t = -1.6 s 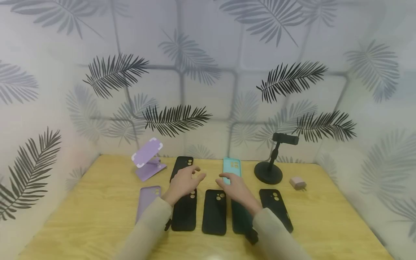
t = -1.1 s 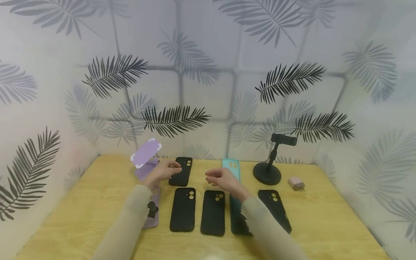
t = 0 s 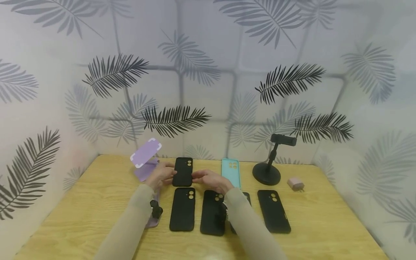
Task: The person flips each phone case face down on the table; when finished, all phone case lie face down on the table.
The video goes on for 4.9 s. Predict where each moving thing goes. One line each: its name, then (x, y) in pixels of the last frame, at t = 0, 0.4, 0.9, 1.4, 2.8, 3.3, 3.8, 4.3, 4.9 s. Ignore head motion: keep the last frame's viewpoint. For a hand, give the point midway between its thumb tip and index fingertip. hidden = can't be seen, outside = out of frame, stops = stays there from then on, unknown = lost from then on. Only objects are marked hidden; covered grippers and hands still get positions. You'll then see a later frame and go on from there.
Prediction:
left hand: (179, 166) (178, 167) (178, 168) (178, 167) (181, 163) (186, 161) (189, 161) (185, 168) (179, 168)

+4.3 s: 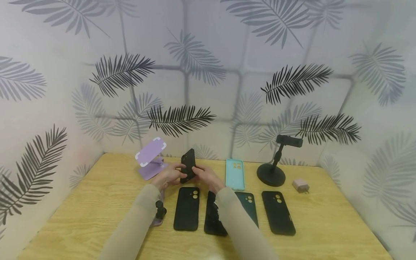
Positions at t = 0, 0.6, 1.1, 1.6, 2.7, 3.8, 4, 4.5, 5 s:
lavender phone case: (154, 209) (154, 209) (154, 209) (154, 209) (150, 206) (152, 202) (153, 201) (157, 199) (157, 199)
left hand: (189, 167) (183, 168) (181, 167) (171, 171) (149, 193) (151, 183) (153, 182) (162, 179) (163, 183)
right hand: (195, 164) (197, 170) (197, 171) (192, 173) (167, 198) (166, 195) (164, 194) (160, 193) (167, 188)

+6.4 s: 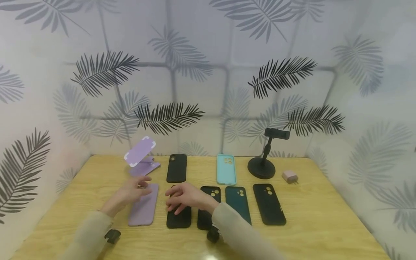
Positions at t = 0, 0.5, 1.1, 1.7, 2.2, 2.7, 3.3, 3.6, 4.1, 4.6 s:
black phone case: (179, 208) (179, 208) (179, 208) (178, 206) (176, 203) (180, 201) (181, 201) (180, 199) (179, 201) (178, 203)
left hand: (157, 180) (174, 184) (176, 186) (177, 186) (176, 181) (181, 176) (183, 175) (183, 177) (179, 180) (179, 182)
right hand: (171, 192) (189, 190) (188, 193) (192, 191) (188, 191) (182, 190) (184, 187) (187, 186) (190, 192) (191, 195)

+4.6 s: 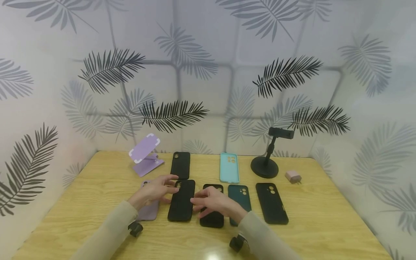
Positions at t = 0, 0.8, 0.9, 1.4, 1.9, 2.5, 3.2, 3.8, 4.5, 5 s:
black phone case: (212, 206) (212, 206) (212, 206) (212, 206) (209, 203) (207, 200) (209, 198) (210, 198) (211, 202) (210, 202)
left hand: (182, 179) (181, 177) (184, 177) (200, 182) (204, 179) (205, 177) (209, 174) (212, 175) (209, 179) (206, 179)
right hand: (194, 193) (204, 188) (208, 188) (223, 190) (220, 189) (212, 188) (207, 189) (211, 185) (221, 189) (221, 190)

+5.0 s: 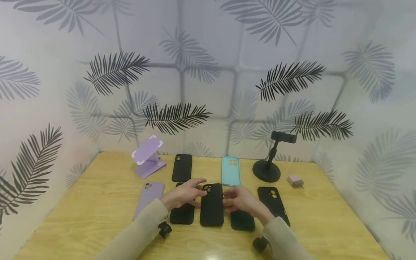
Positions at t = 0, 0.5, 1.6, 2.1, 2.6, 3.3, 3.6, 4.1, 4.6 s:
left hand: (208, 182) (208, 179) (222, 169) (224, 167) (229, 164) (233, 169) (229, 169) (226, 169) (224, 169)
right hand: (223, 192) (228, 186) (239, 175) (238, 172) (236, 167) (237, 165) (241, 167) (242, 173) (244, 172)

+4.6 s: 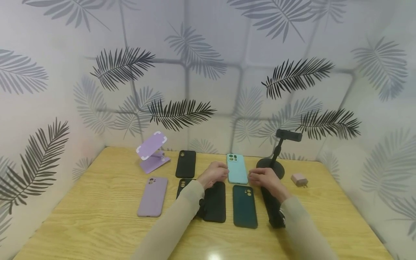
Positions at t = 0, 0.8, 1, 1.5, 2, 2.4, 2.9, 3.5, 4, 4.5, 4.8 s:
left hand: (228, 166) (232, 183) (233, 186) (234, 181) (240, 183) (243, 182) (244, 188) (240, 188) (238, 188) (237, 186) (243, 185)
right hand: (247, 170) (251, 191) (250, 193) (248, 195) (247, 190) (243, 186) (247, 183) (252, 193) (253, 194) (257, 189) (268, 190)

